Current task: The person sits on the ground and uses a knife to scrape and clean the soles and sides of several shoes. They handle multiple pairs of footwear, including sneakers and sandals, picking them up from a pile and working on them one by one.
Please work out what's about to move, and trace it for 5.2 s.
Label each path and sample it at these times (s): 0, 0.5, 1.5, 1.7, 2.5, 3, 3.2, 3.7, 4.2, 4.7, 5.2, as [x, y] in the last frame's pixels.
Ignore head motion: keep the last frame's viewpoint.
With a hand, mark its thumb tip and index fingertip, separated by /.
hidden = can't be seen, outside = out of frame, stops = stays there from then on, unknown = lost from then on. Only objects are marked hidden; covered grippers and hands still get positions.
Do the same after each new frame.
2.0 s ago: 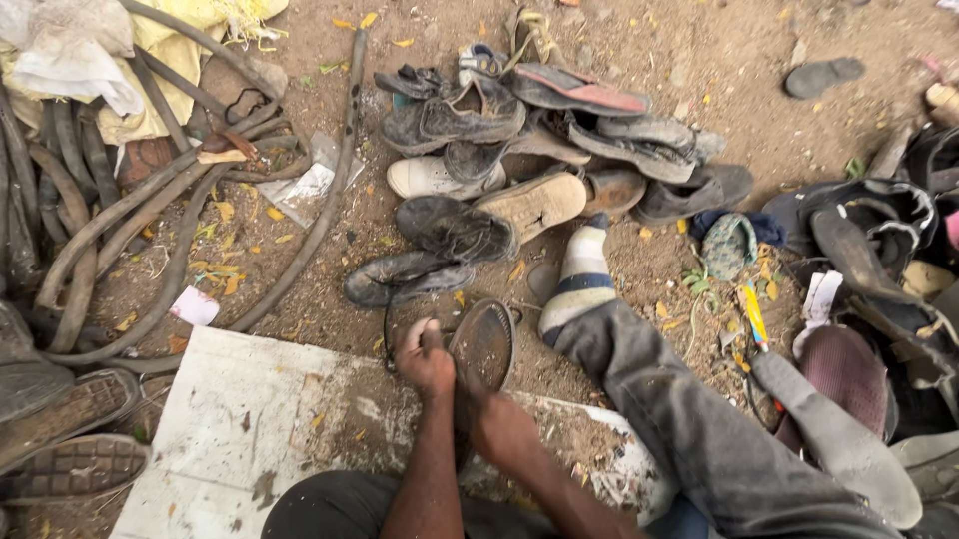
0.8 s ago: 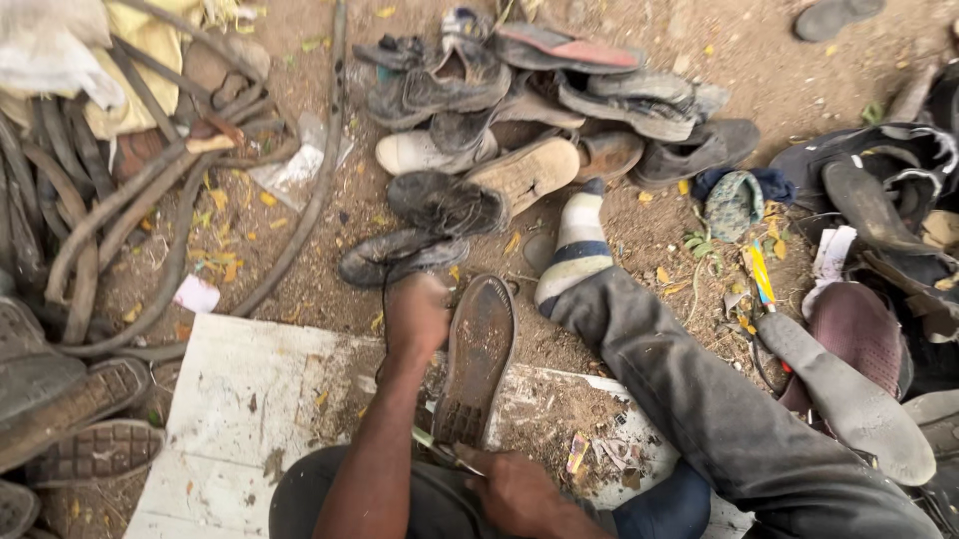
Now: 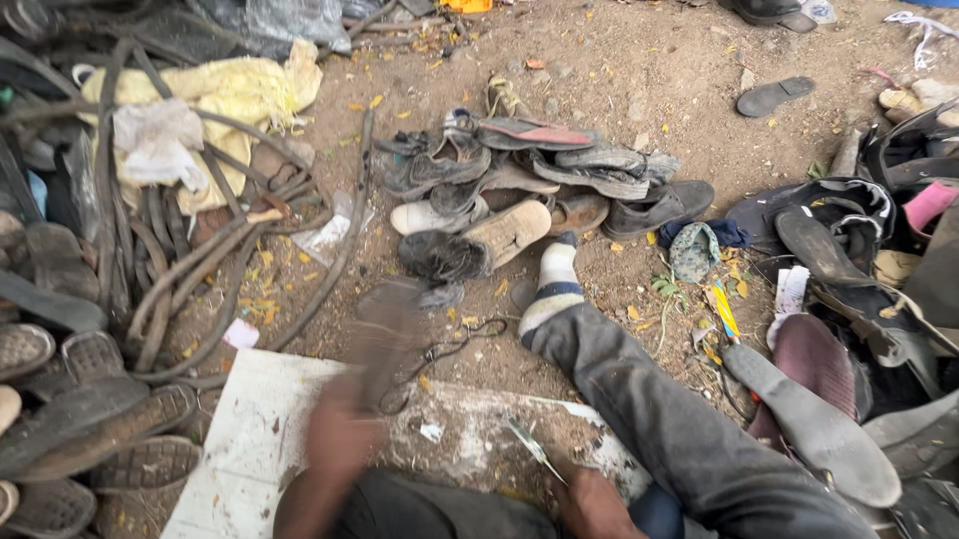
knife with yellow-black handle: [536, 451] [507, 454] [533, 450] [557, 451] [531, 432] [519, 416] [506, 411] [488, 402] [500, 412] [503, 437] [509, 434]
dusty black sneaker: [441, 256] [443, 244] [467, 385] [474, 365] [481, 357] [471, 367] [477, 374] [472, 376] [474, 372] [469, 374] [482, 374]
left hand: [414, 426]/[392, 388] [501, 272]/[465, 234] [448, 414]/[436, 387] [451, 411]/[434, 382] [483, 401]/[461, 377] [482, 409]/[470, 394] [481, 411]/[472, 399] stops
right hand: [551, 481]/[549, 452] [547, 426]/[549, 405] [540, 469]/[542, 447] [564, 482]/[569, 460] [539, 462]/[543, 437] [535, 444]/[541, 430] [516, 429]/[524, 414] [508, 436]/[514, 414] [509, 445]/[517, 427] [519, 462]/[526, 449] [504, 443]/[517, 448]

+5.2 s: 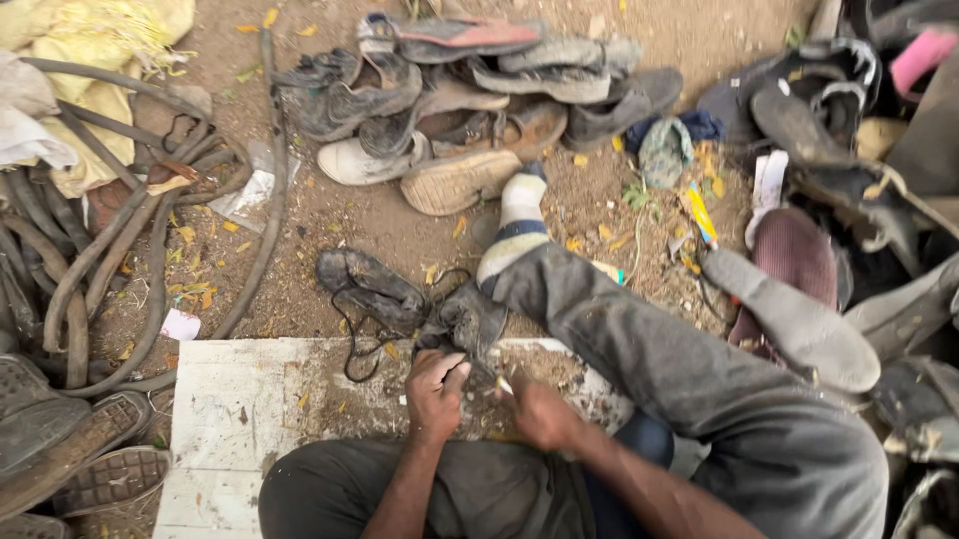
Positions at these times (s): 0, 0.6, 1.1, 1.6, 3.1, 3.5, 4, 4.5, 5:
knife with yellow-black handle: [501, 382] [483, 387] [495, 423] [508, 418] [544, 426] [549, 422] [557, 415] [502, 352] [515, 393]
dusty black sneaker: [465, 326] [461, 323] [468, 322] [487, 326] [530, 360] [519, 345] [502, 389] [444, 379] [449, 373]
left hand: [463, 366]/[459, 358] [465, 363]/[463, 353] [480, 362]/[482, 350] [478, 392]/[484, 372] [551, 357]/[544, 370] [568, 369]/[559, 365] [532, 405]/[515, 399] [487, 348]/[483, 351] [477, 344]/[468, 349]
right hand: [496, 393]/[510, 393] [474, 408]/[488, 427] [501, 445]/[504, 470] [519, 444]/[523, 468] [533, 474]/[540, 464] [520, 432]/[520, 423] [553, 419]/[560, 436] [503, 365]/[517, 360] [520, 429]/[528, 405]

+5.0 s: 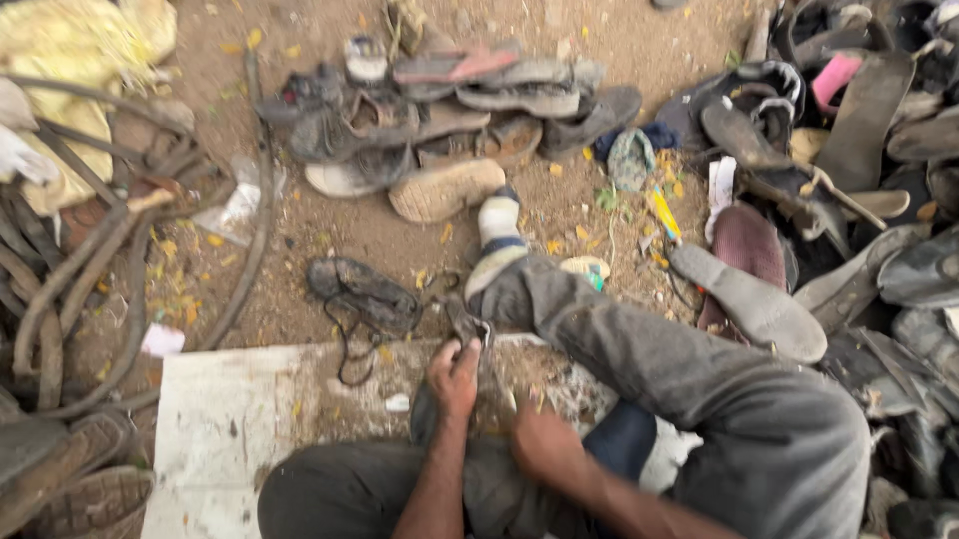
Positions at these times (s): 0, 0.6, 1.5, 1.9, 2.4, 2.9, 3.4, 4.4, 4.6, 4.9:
knife with yellow-black handle: [506, 395] [507, 379] [504, 400] [531, 400] [507, 409] [516, 421] [507, 397] [486, 347] [489, 365] [502, 388]
dusty black sneaker: [444, 377] [462, 385] [464, 384] [456, 381] [456, 382] [460, 382] [452, 355] [464, 370] stops
left hand: [471, 347]/[460, 354] [464, 341]/[463, 352] [448, 344]/[447, 357] [436, 345]/[434, 350] [434, 349]/[435, 341] [454, 346]/[442, 348] [476, 356]/[449, 341] [461, 365]/[449, 371] stops
right hand: [513, 429]/[519, 406] [512, 398]/[522, 389] [526, 433]/[527, 411] [532, 418]/[541, 408] [511, 417]/[521, 416] [520, 443]/[530, 430] [521, 408]/[528, 405] [490, 362]/[501, 354] [492, 381]/[499, 374] [517, 408]/[523, 385]

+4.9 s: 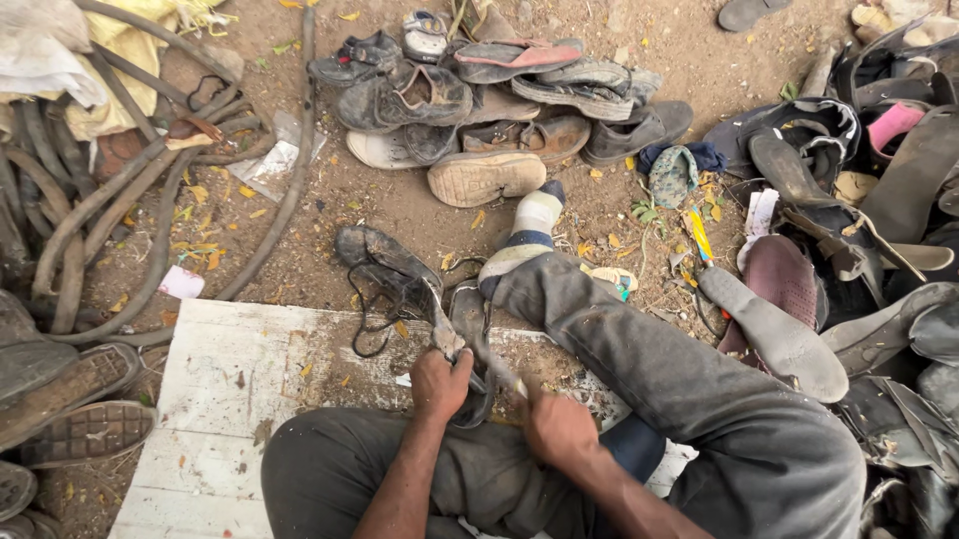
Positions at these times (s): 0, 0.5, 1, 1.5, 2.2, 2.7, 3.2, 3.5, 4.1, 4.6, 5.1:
knife with yellow-black handle: [508, 376] [513, 382] [502, 366] [505, 378] [516, 422] [519, 416] [522, 428] [514, 408] [522, 452] [515, 428] [522, 386]
dusty black sneaker: [470, 356] [473, 355] [471, 350] [471, 351] [473, 350] [476, 351] [479, 356] [482, 351] [491, 353] [498, 352] [477, 361]
left hand: [468, 347]/[454, 357] [468, 346]/[452, 355] [470, 348]/[455, 356] [469, 347]/[455, 355] [468, 342]/[455, 351] [469, 343]/[458, 355] [471, 345]/[462, 360] [474, 341]/[464, 361] [472, 334]/[466, 356] [462, 339]/[467, 346] [442, 358]/[432, 357]
right hand: [521, 398]/[529, 376] [528, 415]/[536, 397] [508, 382]/[523, 371] [513, 393]/[524, 379] [529, 450]/[541, 433] [522, 436]/[533, 425] [527, 449]/[540, 448] [515, 435]/[523, 441] [522, 484]/[532, 462] [503, 448]/[515, 440] [530, 422]/[539, 405]

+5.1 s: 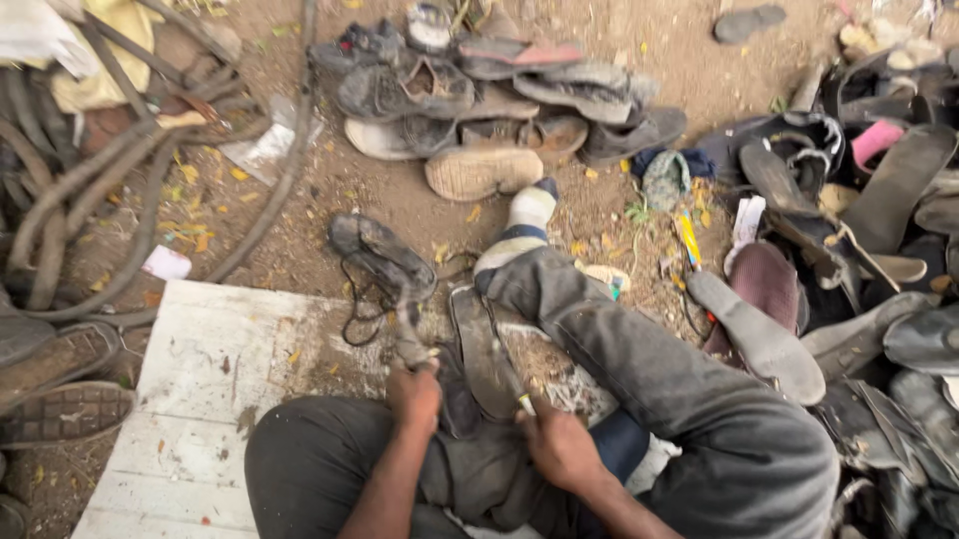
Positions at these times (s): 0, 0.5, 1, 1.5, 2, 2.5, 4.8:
knife with yellow-black handle: [517, 388] [518, 405] [519, 398] [521, 390] [522, 383] hidden [577, 312]
dusty black sneaker: [470, 364] [470, 358] [460, 350] [466, 357] [471, 359] [472, 367] [362, 342]
left hand: [436, 360]/[426, 359] [431, 348]/[414, 342] [432, 355]/[401, 351] [433, 364]/[408, 364] [431, 369]/[407, 367] [434, 376]/[407, 374] [333, 381]/[350, 352]
right hand: [524, 423]/[532, 407] [512, 423]/[521, 383] [475, 363]/[479, 345] [487, 369]/[490, 360] [521, 407]/[513, 384] [498, 401]/[497, 390] [572, 351]/[574, 328]

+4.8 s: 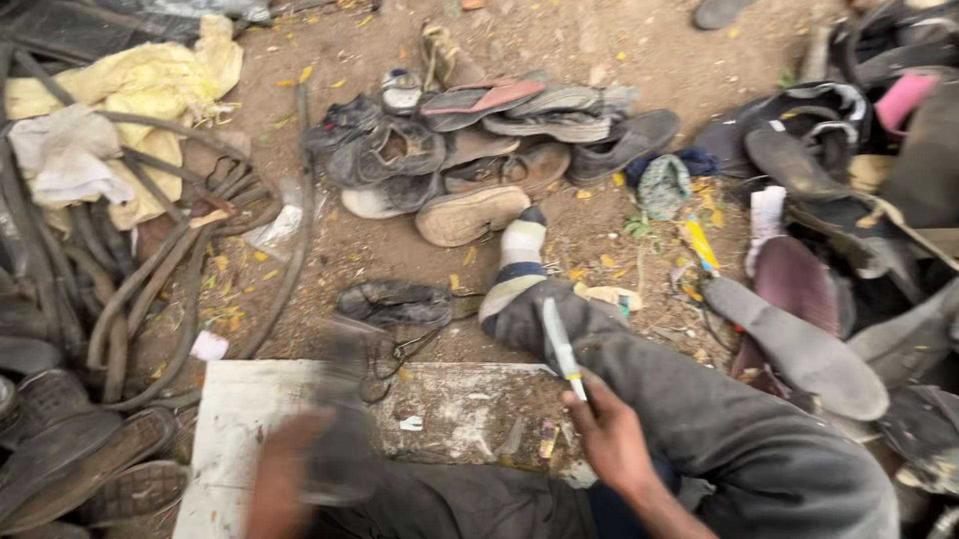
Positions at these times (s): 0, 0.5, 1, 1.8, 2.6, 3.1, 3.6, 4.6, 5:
knife with yellow-black handle: [563, 352] [494, 407] [488, 396] [501, 398] [459, 481] [512, 375] [505, 394] [461, 390] [465, 399]
black shoe with loose laces: [396, 302] [372, 300] [364, 310] [420, 349] [430, 350] [429, 353] [436, 346] [450, 354] [443, 358]
left hand: [318, 455]/[334, 423] [447, 290]/[416, 289] [420, 320]/[370, 308] [415, 391]/[388, 359] [441, 374]/[432, 361] [449, 376]/[442, 363] [437, 385]/[437, 380] [430, 400]/[432, 399] [433, 398]/[429, 397]
right hand: [560, 396]/[564, 369] [501, 430]/[507, 425] [498, 424]/[505, 417] [503, 435]/[511, 408] [477, 538]/[483, 498] [518, 411]/[522, 392] [513, 420]/[522, 408] [467, 418]/[480, 411] [474, 424]/[486, 404]

